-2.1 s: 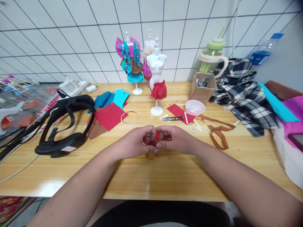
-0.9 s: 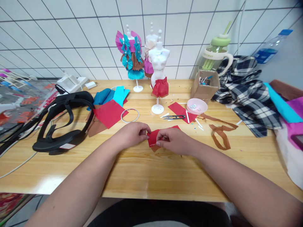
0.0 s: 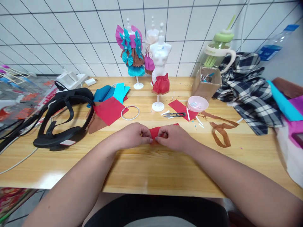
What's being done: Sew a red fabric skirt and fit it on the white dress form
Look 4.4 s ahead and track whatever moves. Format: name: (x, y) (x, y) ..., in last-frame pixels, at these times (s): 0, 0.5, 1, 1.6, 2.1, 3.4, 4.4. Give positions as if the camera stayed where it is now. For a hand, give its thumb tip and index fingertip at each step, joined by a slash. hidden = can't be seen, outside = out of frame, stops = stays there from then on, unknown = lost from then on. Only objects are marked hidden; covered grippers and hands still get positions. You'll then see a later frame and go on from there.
left hand: (152, 142)/(150, 144) (149, 143)/(146, 145) (151, 141)/(145, 143) (155, 141)/(156, 138) (151, 141)/(152, 140) (155, 138)/(154, 135) (158, 138)/(162, 127)
right hand: (157, 138)/(160, 141) (159, 140)/(163, 142) (159, 138)/(163, 140) (160, 138)/(163, 140) (162, 144)/(162, 139) (163, 144)/(159, 139) (169, 133)/(169, 131)

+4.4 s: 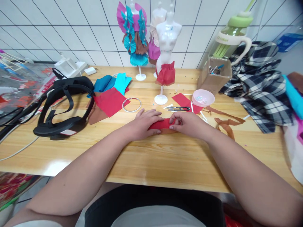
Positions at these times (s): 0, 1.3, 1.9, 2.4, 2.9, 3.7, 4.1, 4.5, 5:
red fabric piece with brown backing: (162, 125) (166, 121) (169, 119) (168, 119) (166, 117) (163, 124) (164, 127) (156, 127) (157, 133)
left hand: (160, 132)/(164, 121) (168, 146)/(171, 121) (167, 147)/(170, 121) (168, 148)/(172, 123) (165, 133)/(169, 121) (162, 118)/(163, 118) (162, 123)/(162, 122) (162, 121)/(158, 124) (164, 125)/(161, 128)
right hand: (171, 127)/(172, 125) (172, 124)/(173, 122) (177, 124)/(177, 119) (176, 123)/(178, 116) (182, 121)/(181, 116) (168, 117)/(167, 120) (171, 116)/(171, 120) (167, 119)/(167, 117) (163, 124)/(162, 123)

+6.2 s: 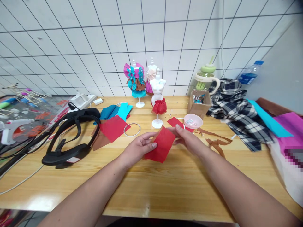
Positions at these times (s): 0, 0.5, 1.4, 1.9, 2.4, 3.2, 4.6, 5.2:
red fabric piece with brown backing: (161, 144) (163, 159) (156, 154) stops
black thread snips: (171, 131) (171, 131) (172, 127) (173, 131) (174, 137) (175, 132) (161, 142) (161, 142)
left hand: (159, 145)/(160, 135) (165, 161)/(165, 156) (159, 141)/(158, 142) (159, 142)/(158, 142) (160, 142)/(158, 142) (158, 141)/(155, 140) (159, 141)/(158, 141) (159, 142)/(155, 143)
right hand: (174, 125)/(165, 130) (165, 142)/(166, 141) (174, 135)/(175, 135) (177, 133)/(179, 132) (179, 138)/(177, 137) (171, 133)/(170, 132) (164, 142)/(167, 148) (164, 141)/(168, 149)

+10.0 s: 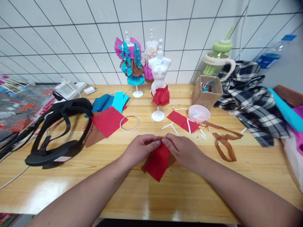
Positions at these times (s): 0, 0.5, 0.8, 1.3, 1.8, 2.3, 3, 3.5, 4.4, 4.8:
red fabric piece with brown backing: (157, 161) (160, 157) (159, 158) (155, 154) (155, 155) (155, 156) (153, 134) (157, 152) (153, 152) (148, 166)
black thread snips: (161, 139) (166, 130) (164, 137) (167, 133) (163, 139) (162, 140) (173, 133) (171, 150) (177, 135) (169, 141)
left hand: (163, 142)/(164, 145) (161, 138)/(162, 139) (164, 145)/(162, 144) (161, 140)/(160, 142) (162, 141)/(161, 143) (163, 143)/(161, 144) (140, 122)/(144, 117) (160, 153)/(160, 132) (158, 151)/(156, 151) (162, 160)/(165, 148)
right hand: (163, 140)/(168, 147) (169, 130)/(167, 135) (163, 138)/(164, 137) (169, 133)/(171, 139) (165, 138)/(170, 147) (164, 140)/(170, 149) (162, 142)/(162, 139) (168, 157)/(165, 157) (167, 141)/(168, 134) (162, 151)/(163, 145)

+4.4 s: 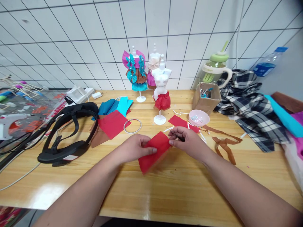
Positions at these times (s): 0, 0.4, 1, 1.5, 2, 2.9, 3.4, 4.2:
red fabric piece with brown backing: (154, 153) (149, 166) (143, 152) (145, 154) stops
black thread snips: (177, 137) (169, 143) (161, 139) (161, 143) stops
left hand: (159, 152)/(157, 152) (162, 159)/(166, 149) (157, 139)/(156, 140) (160, 143)/(159, 143) (161, 143)/(160, 144) (160, 142)/(158, 143) (160, 142)/(158, 143) (162, 144)/(160, 146)
right hand: (168, 143)/(169, 137) (162, 152)/(164, 147) (165, 140)/(169, 149) (162, 145)/(166, 152) (162, 144)/(167, 152) (162, 143)/(169, 153) (163, 143)/(169, 153) (162, 145)/(164, 153)

